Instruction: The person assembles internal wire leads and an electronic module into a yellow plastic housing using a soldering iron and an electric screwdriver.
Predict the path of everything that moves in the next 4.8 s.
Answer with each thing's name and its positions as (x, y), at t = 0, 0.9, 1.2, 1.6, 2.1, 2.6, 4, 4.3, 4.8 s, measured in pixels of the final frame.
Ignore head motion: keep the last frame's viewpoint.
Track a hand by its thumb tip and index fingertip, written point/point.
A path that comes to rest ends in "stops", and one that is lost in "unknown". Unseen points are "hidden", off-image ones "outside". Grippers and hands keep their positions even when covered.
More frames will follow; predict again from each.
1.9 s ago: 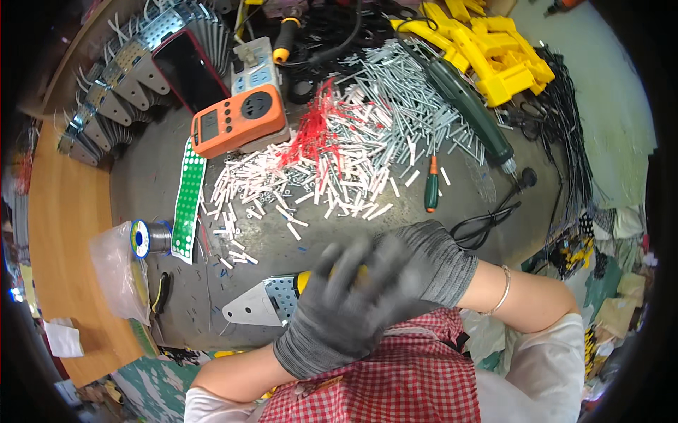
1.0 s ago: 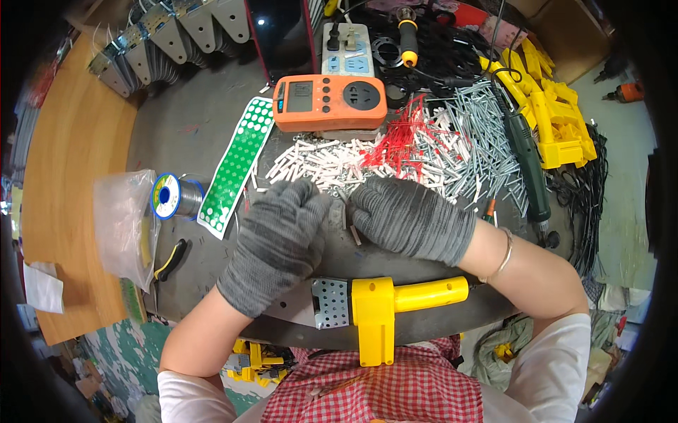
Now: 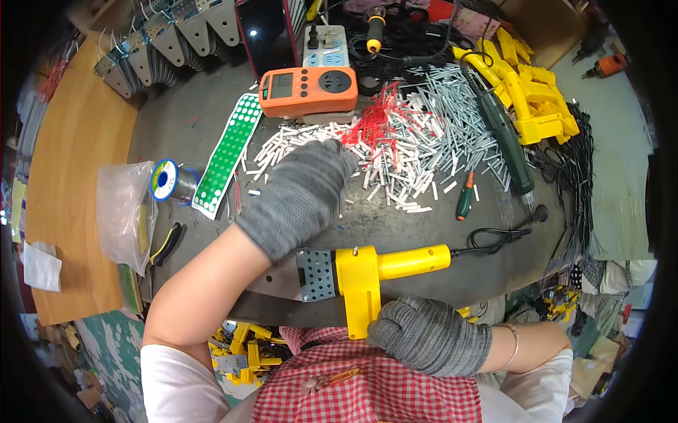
yellow pipe welder with metal plate and cord: (357, 272) (357, 272) (357, 272) (357, 272) (357, 272) (360, 267) (412, 257) (377, 271) (377, 271)
left hand: (347, 188)/(344, 174) (365, 201)/(358, 180) (339, 323)/(355, 291) (336, 358)/(349, 337) (354, 293)/(363, 269) (372, 189)/(369, 171) (391, 285)/(412, 241) (390, 229)/(388, 213) (398, 184)/(382, 172)
right hand: (385, 343)/(376, 331) (404, 234)/(402, 223) (399, 199)/(401, 190) (410, 202)/(406, 192) (434, 251)/(436, 240) (430, 264)/(430, 250) (451, 239)/(448, 224) (450, 181)/(446, 171) (450, 185)/(442, 173)

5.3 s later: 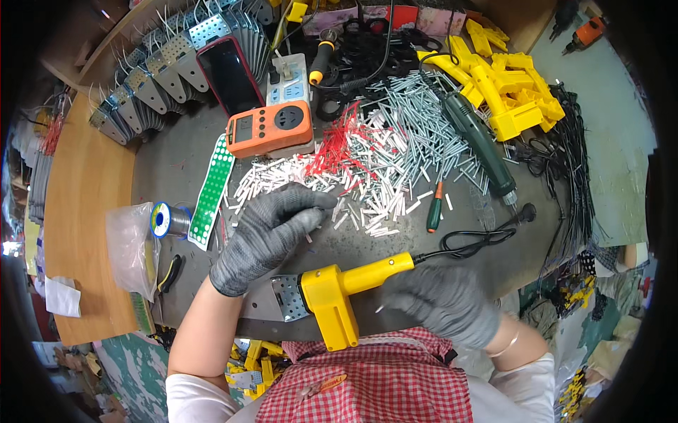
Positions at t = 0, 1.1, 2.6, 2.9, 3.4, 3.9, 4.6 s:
yellow pipe welder with metal plate and cord: (322, 289) (334, 290) (339, 286) (340, 287) (336, 285) (344, 280) (326, 295)
dark green electric screwdriver: (479, 143) (479, 143) (533, 262) (512, 257) (511, 295) outside outside
left hand: (320, 215)/(329, 209) (364, 286)/(382, 258) (385, 285)/(384, 249) (391, 282)/(387, 248) (387, 279)/(389, 242) (398, 281)/(400, 243) (330, 295)/(314, 261)
right hand: (395, 295)/(391, 280) (366, 304)/(367, 299) (468, 254)/(466, 222) (428, 276)/(446, 207) (424, 320)/(418, 262) outside/(438, 385) (334, 414)/(330, 405)

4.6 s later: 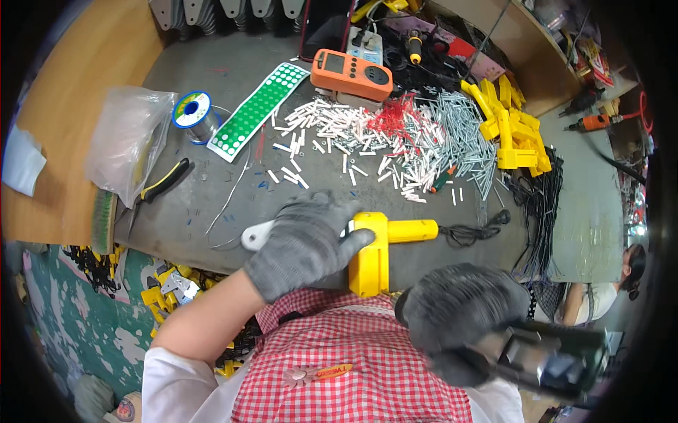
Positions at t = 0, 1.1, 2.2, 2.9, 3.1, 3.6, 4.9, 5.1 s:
yellow pipe welder with metal plate and cord: (370, 235) (373, 238) (369, 241) (367, 244) (366, 243) (366, 243) (355, 243) (355, 243)
dark green electric screwdriver: (509, 347) (485, 240) (478, 213) (478, 214) (477, 212) (482, 213) (483, 241) (483, 247)
left hand: (368, 238)/(353, 205) (375, 246)/(365, 216) (325, 201)/(330, 187) (333, 251)/(333, 230) (332, 248)/(332, 229) (336, 245)/(333, 233) (294, 164)/(295, 156) (315, 244)/(319, 232)
right hand: (402, 349)/(409, 333) (435, 221)/(427, 200) (497, 198)/(492, 183) (498, 196)/(491, 198) (498, 195)/(492, 186) (503, 200)/(497, 182) (509, 235)/(503, 211) (506, 241)/(502, 215)

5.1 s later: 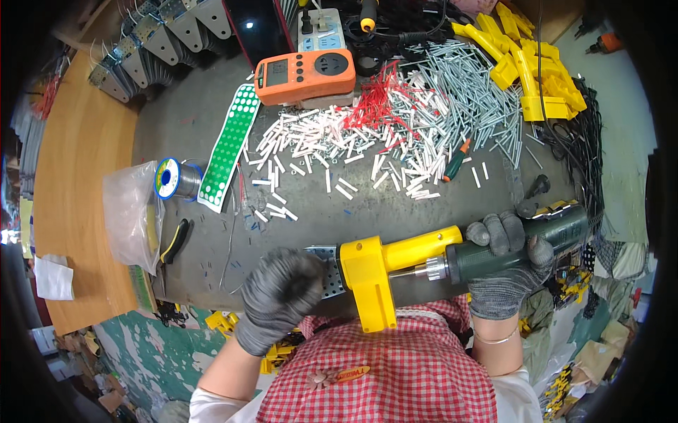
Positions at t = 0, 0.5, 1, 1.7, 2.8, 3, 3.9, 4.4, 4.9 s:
yellow pipe welder with metal plate and cord: (362, 262) (362, 261) (362, 260) (363, 261) (364, 261) (363, 262) (351, 265) (348, 266) (257, 252)
dark green electric screwdriver: (511, 246) (505, 258) (504, 257) (502, 255) (505, 251) (505, 254) (515, 241) (544, 172) (551, 194)
left hand: (317, 276)/(313, 267) (334, 297)/(330, 287) (336, 293)/(332, 285) (334, 295)/(336, 288) (334, 298)/(334, 289) (333, 295)/(332, 288) (329, 294)/(323, 290) (348, 325)/(378, 320) (228, 251)/(227, 223)
right hand: (537, 242)/(529, 206) (529, 249)/(521, 216) (531, 247)/(518, 245) (532, 246)/(519, 239) (530, 247)/(527, 216) (530, 247)/(527, 216) (547, 215)/(519, 203) (535, 200)/(525, 181) (323, 69)/(329, 61)

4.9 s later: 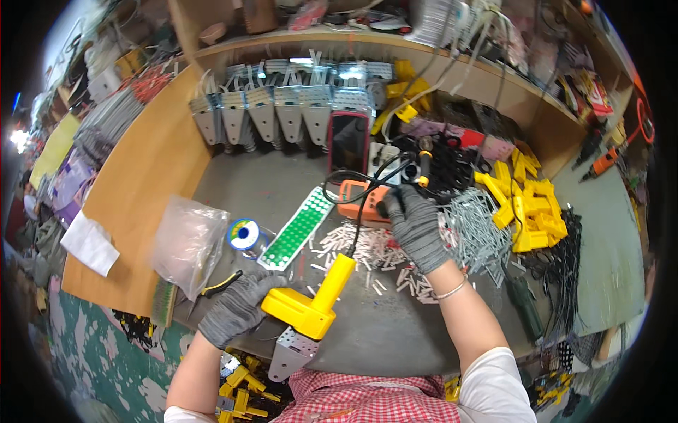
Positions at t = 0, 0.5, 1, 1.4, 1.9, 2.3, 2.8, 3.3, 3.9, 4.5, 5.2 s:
sheet of green dot stickers: (297, 228) (301, 218) (305, 227) (294, 213) (284, 212) (277, 226) (289, 227) (288, 237) stops
left hand: (276, 306)/(286, 286) (301, 250)/(289, 221) (302, 242)/(291, 234) (291, 256)/(278, 234) (285, 266)/(286, 255) (292, 266)/(290, 256) (288, 260)/(288, 251) (310, 275)/(301, 243) (215, 406)/(210, 398) (266, 278)/(268, 260) (379, 231)/(398, 221)
right hand: (388, 203)/(391, 197) (394, 192)/(397, 190) (371, 213)/(382, 195) (304, 224)/(303, 223) (298, 259)/(299, 246) (300, 268)/(304, 256) (309, 263)/(313, 251) (366, 223)/(374, 205) (449, 213)/(451, 204) (453, 231)/(462, 218) (440, 320)/(440, 306)

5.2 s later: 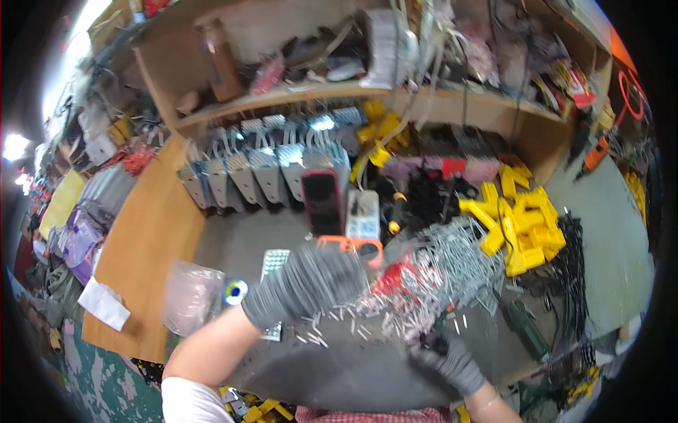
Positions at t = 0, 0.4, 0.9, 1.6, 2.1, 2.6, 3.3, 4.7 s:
metal heating plate with white wire leads: hidden (366, 366) (361, 368) (356, 369) (351, 371) (356, 364) (343, 371) (360, 379)
black plastic collar: (432, 345) (448, 348) (437, 359) (417, 362) hidden hidden hidden (392, 377)
yellow plastic housing half: hidden hidden hidden hidden hidden (450, 192) (481, 214) (404, 337)
left hand: (337, 287)/(353, 276) (418, 369)/(425, 345) (417, 361)/(415, 352) (413, 376)/(413, 339) (408, 375)/(409, 352) (404, 374)/(404, 355) (400, 391)/(405, 352) (400, 351)/(395, 329)
right hand: (422, 354)/(423, 340) (467, 353)/(448, 332) (437, 374)/(441, 342) (414, 373)/(410, 348) (495, 219)/(492, 214) (465, 183)/(462, 177) (491, 246)/(485, 241) (440, 318)/(440, 310)

